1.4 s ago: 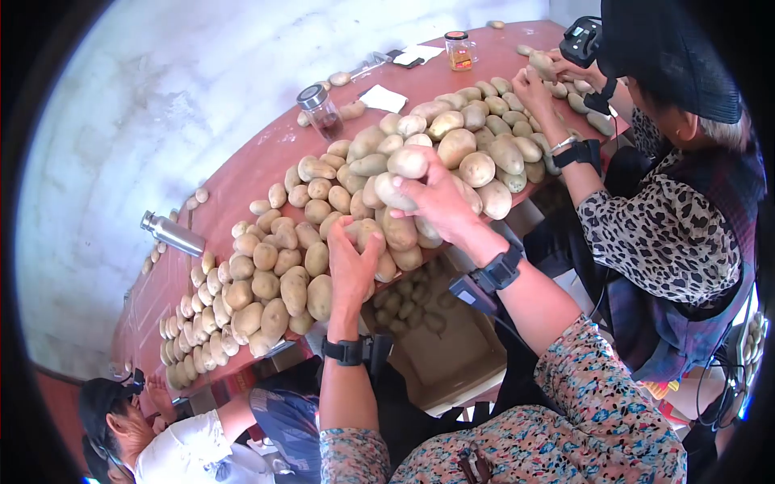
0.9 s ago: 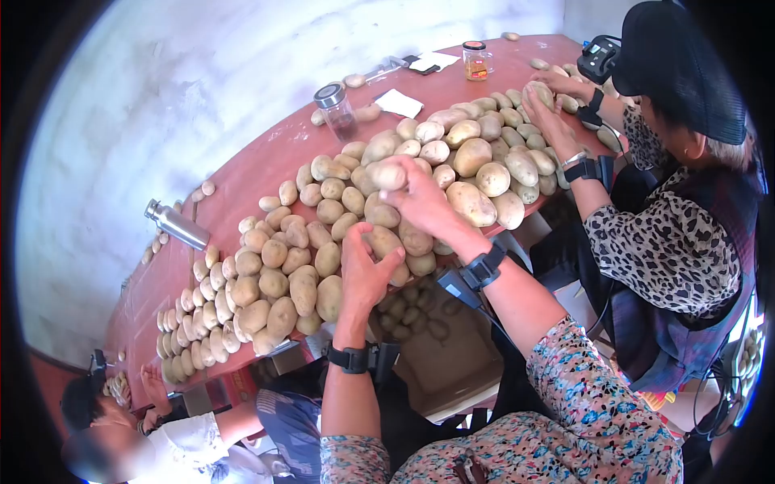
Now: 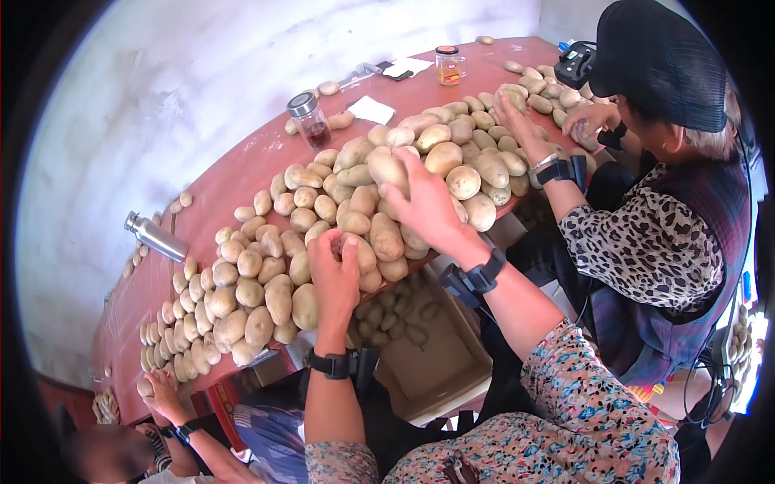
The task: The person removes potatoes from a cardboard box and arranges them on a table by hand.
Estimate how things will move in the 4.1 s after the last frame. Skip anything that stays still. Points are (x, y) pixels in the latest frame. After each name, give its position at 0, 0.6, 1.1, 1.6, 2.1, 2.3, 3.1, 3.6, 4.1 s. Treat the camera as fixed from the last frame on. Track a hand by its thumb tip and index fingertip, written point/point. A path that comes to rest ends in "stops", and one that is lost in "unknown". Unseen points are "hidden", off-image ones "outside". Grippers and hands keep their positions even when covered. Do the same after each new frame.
long pale potato: (387, 171) (393, 208) (378, 216) stops
oval tan potato: (360, 254) (359, 254) (342, 292) stops
oblong yellowish potato: hidden hidden hidden hidden hidden hidden (375, 356) (385, 152) (387, 153)
left hand: (351, 237)/(339, 230) (354, 236)/(343, 228) (337, 234)/(327, 229) (301, 233)/(297, 231) (296, 236)/(295, 233) (300, 235)/(298, 230) (304, 237)/(308, 237) (327, 235)/(327, 235) (317, 239)/(317, 236)
right hand: (388, 186)/(397, 150) (380, 238)/(382, 197) (380, 309)/(395, 296) (417, 327)/(415, 322) (358, 324)/(353, 311) (354, 319)/(348, 308) (391, 371)/(372, 349) (384, 150)/(385, 143) (378, 159)/(395, 141)

